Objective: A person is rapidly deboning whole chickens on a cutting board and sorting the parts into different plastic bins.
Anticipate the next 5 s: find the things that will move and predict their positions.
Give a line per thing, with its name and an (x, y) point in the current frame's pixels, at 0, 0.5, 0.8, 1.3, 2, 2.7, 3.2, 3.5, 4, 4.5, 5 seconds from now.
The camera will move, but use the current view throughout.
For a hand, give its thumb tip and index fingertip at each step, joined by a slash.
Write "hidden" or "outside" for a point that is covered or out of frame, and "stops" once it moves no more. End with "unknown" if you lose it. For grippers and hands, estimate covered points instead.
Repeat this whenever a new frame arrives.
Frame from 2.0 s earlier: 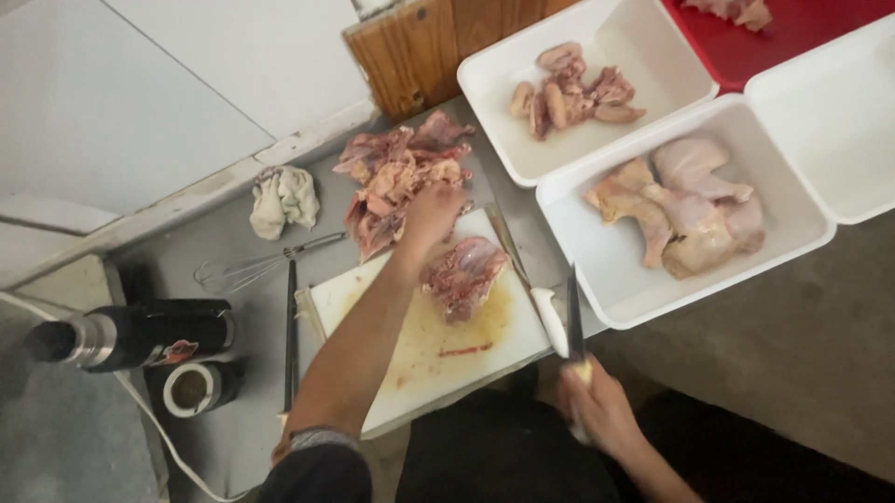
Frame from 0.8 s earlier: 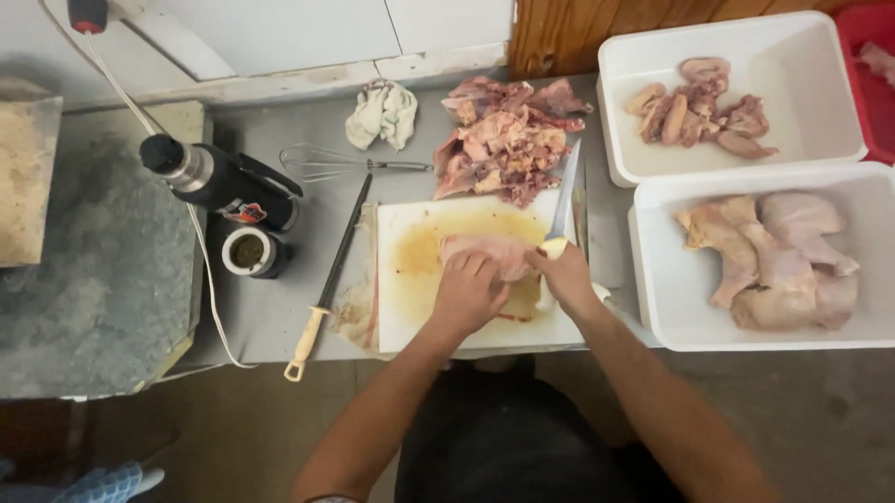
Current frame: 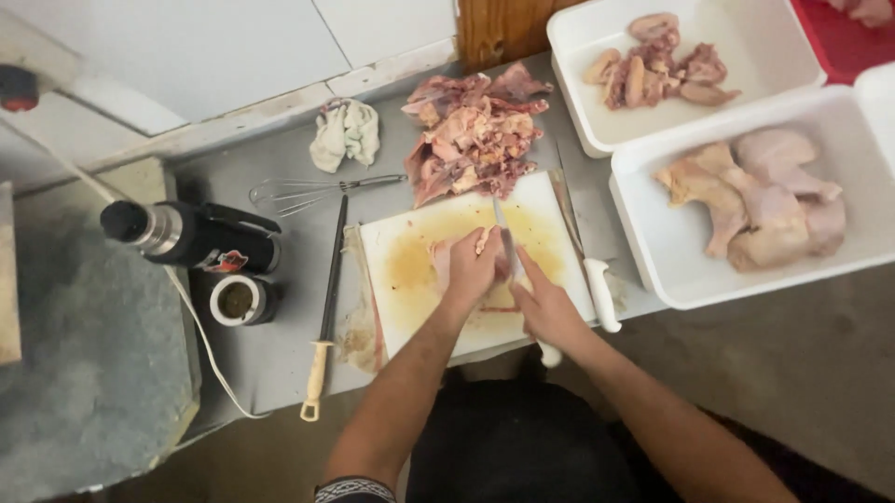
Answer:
boning knife with cream handle: (517, 275) (514, 302) (505, 327) (510, 346) (500, 282) (485, 352) (485, 339) (531, 355) (492, 324) (476, 325) (458, 321)
chicken breast: (468, 261) (464, 260) (467, 260) (475, 258) (477, 272) (469, 277) (477, 279) (454, 282) (466, 269) (457, 277) (458, 278)
left hand: (497, 230)/(492, 253) (481, 225)/(481, 248) (468, 224)/(474, 247) (428, 223)/(438, 234) (442, 256)/(450, 250) (452, 238)/(457, 233) (443, 240)/(445, 237) (383, 248)/(391, 255) (424, 292)/(424, 282) (413, 312)/(404, 298) (415, 314)/(410, 308)
right hand: (516, 288)/(517, 255) (500, 317)/(511, 277) (499, 334)/(501, 297) (506, 360)/(504, 323) (493, 294)/(497, 263) (490, 361)/(483, 325) (486, 349)/(477, 316) (532, 369)/(521, 330) (507, 345)/(484, 315) (497, 348)/(473, 322) (469, 337)/(444, 318)

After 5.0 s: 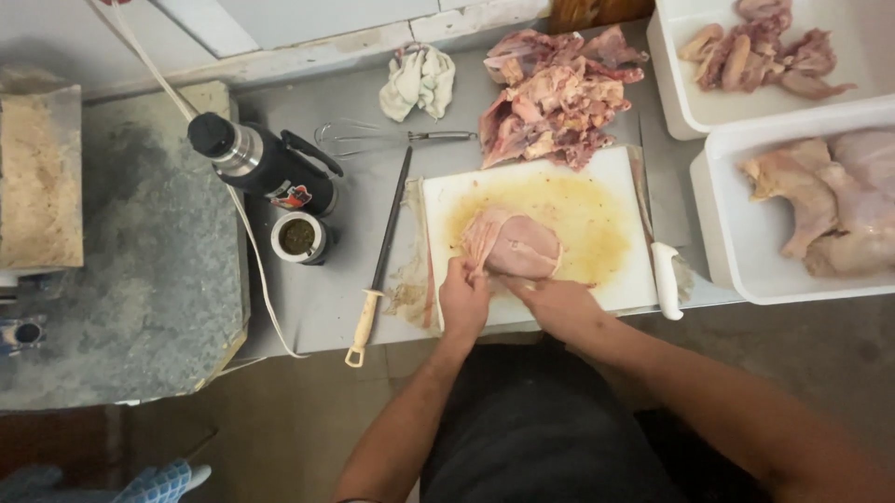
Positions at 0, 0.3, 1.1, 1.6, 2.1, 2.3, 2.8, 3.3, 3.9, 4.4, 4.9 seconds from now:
boning knife with cream handle: (523, 285) (556, 300) (601, 267) (587, 286) (565, 295) (577, 331) (565, 312) (552, 226) (669, 319) (666, 274) (649, 221)
chicken breast: (517, 245) (516, 248) (597, 219) (599, 223) (570, 224) (570, 222) (529, 228) (537, 237) (587, 246) (587, 246) (569, 243)
piece of chicken skin: (478, 242) (477, 240) (535, 229) (581, 221) (562, 194) (547, 191) (487, 199) (506, 170) (569, 70) hidden hidden
left hand: (477, 273)/(472, 266) (459, 259)/(464, 250) (605, 256)/(586, 249) (591, 229)/(567, 237) (562, 189)/(557, 195) (551, 176)/(546, 184) (471, 185)/(471, 193) (494, 162)/(492, 171) (552, 82)/(548, 94) (558, 210)/(548, 197) (555, 273)/(552, 243)
right hand: (533, 302)/(508, 279) (593, 318)/(552, 295) (593, 281)/(603, 248) (578, 305)/(595, 275) (559, 316)/(568, 279) (571, 345)/(580, 307) (561, 332)/(555, 290) (544, 223)/(545, 187) (673, 336)/(663, 288) (637, 290)/(664, 269) (609, 246)/(617, 232)

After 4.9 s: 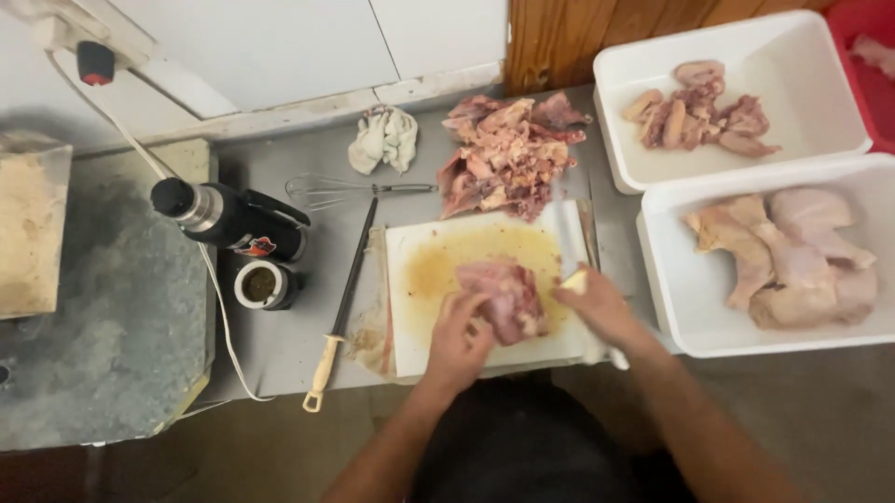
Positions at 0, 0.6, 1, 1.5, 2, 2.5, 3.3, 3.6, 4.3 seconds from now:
boning knife with cream handle: (576, 277) (530, 301) (588, 358) (576, 329) (518, 280) (554, 296) (629, 332) (578, 350) (527, 332)
chicken breast: (501, 298) (499, 296) (492, 288) (486, 284) (483, 286) (484, 288) (483, 283) (490, 280) (493, 293)
left hand: (489, 326)/(487, 297) (489, 305)/(507, 284) (486, 295)/(492, 292) (486, 296)/(493, 291) (488, 297)/(494, 292) (486, 299)/(490, 295) (479, 304)/(476, 299) (486, 304)/(492, 291) (487, 307)/(501, 278)
right hand: (538, 301)/(551, 286) (522, 318)/(539, 305) (585, 364)/(599, 358) (567, 339)/(588, 327) (512, 288)/(533, 286) (542, 301)/(573, 299) (618, 347)/(636, 351) (583, 380)/(582, 348) (549, 364)/(519, 320)

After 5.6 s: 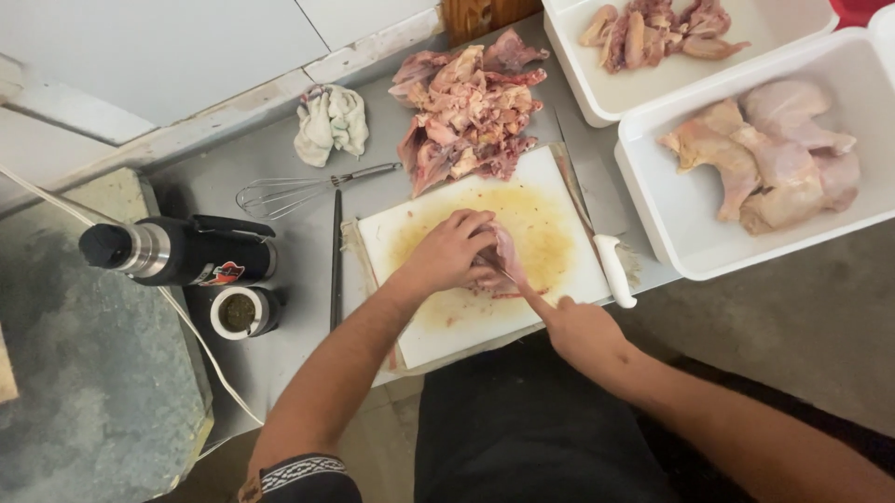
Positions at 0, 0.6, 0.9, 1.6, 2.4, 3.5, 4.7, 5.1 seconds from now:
boning knife with cream handle: (529, 293) (568, 319) (569, 286) (561, 219) (466, 255) (568, 290) (553, 312) (521, 289)
chicken breast: (494, 261) (494, 261) (486, 249) (469, 261) (460, 276) (477, 279) (475, 272) (475, 271)
left hand: (490, 276)/(493, 240) (489, 281)/(494, 238) (490, 255)/(465, 213) (466, 265)/(448, 220) (466, 283)/(472, 273) (482, 279)/(475, 268) (471, 285)/(477, 275) (472, 287)/(477, 277)
right hand: (557, 324)/(526, 288) (606, 353)/(570, 317) (550, 312)/(567, 273) (541, 237)/(558, 214) (494, 271)/(461, 252) (586, 310)/(558, 277) (573, 333)/(545, 300) (543, 311)/(512, 283)

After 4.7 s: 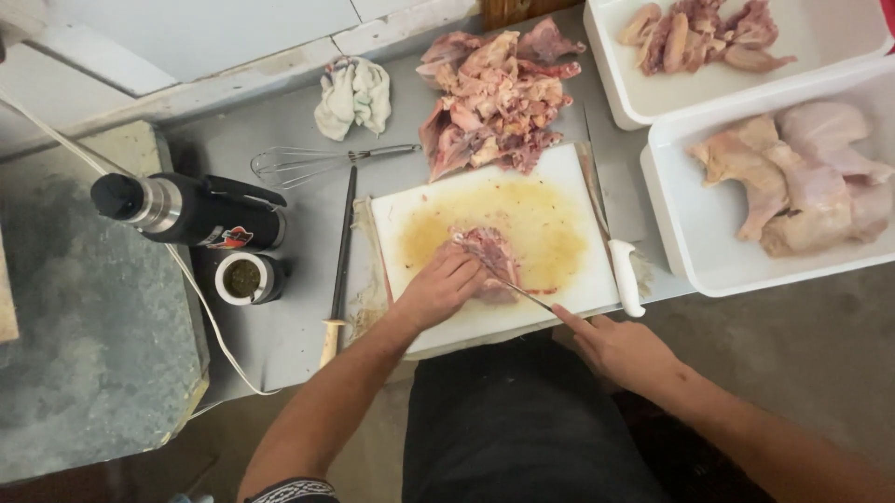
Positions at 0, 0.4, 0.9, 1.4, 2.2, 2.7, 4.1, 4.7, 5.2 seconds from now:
boning knife with cream handle: (559, 314) (529, 288) (567, 329) (630, 326) (566, 323) (520, 272) (515, 303) (475, 290) (500, 262)
chicken breast: (484, 265) (485, 264) (486, 268) (483, 265) (486, 247) (487, 250) (480, 261) (480, 259) (482, 253)
chicken breast bone: hidden hidden hidden hidden (489, 233) (488, 246) (467, 262) (461, 268) (439, 244)
left hand: (479, 278)/(485, 269) (480, 280)/(485, 271) (485, 282)/(487, 273) (451, 252)/(460, 250) (489, 259)/(472, 225) (494, 268)/(479, 250) (477, 285)/(457, 259) (473, 286)/(454, 261) (459, 261)/(443, 246)
right hand: (577, 337)/(552, 301) (549, 312)/(521, 281) (594, 353)/(564, 318) (627, 350)/(625, 294) (570, 333)/(579, 359) (518, 282)/(518, 307) (506, 321)/(513, 304) (460, 310)/(475, 306) (478, 276)/(505, 268)

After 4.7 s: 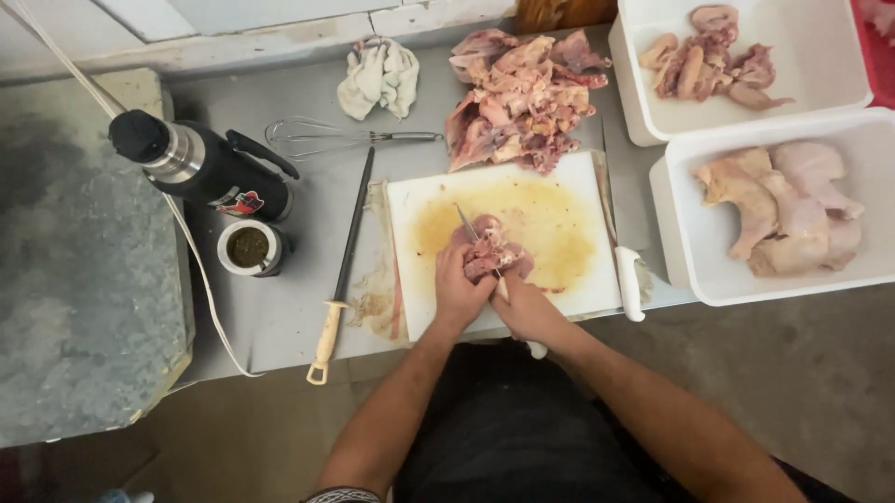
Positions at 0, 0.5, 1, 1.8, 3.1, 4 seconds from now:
boning knife with cream handle: (498, 279) (527, 252) (513, 271) (484, 262) (552, 297) (548, 221)
chicken breast: (494, 253) (500, 246) (506, 243) (470, 250) (469, 262) (469, 262)
chicken breast bone: (481, 257) (466, 230) (474, 239) (460, 286) (456, 103) hidden
crumpled white cloth: (378, 78) (378, 78) (378, 78) (378, 78) (378, 78) (468, 75)
left hand: (491, 277)/(476, 250) (485, 248)/(468, 233) (506, 253)/(483, 241) (470, 299)/(458, 280) (461, 116)/(449, 90) (465, 78)/(444, 71)
right hand: (484, 297)/(496, 296) (505, 265)/(528, 261) (511, 278)/(519, 279) (490, 277)/(494, 266) (541, 303)/(547, 308) (512, 173)/(517, 120)

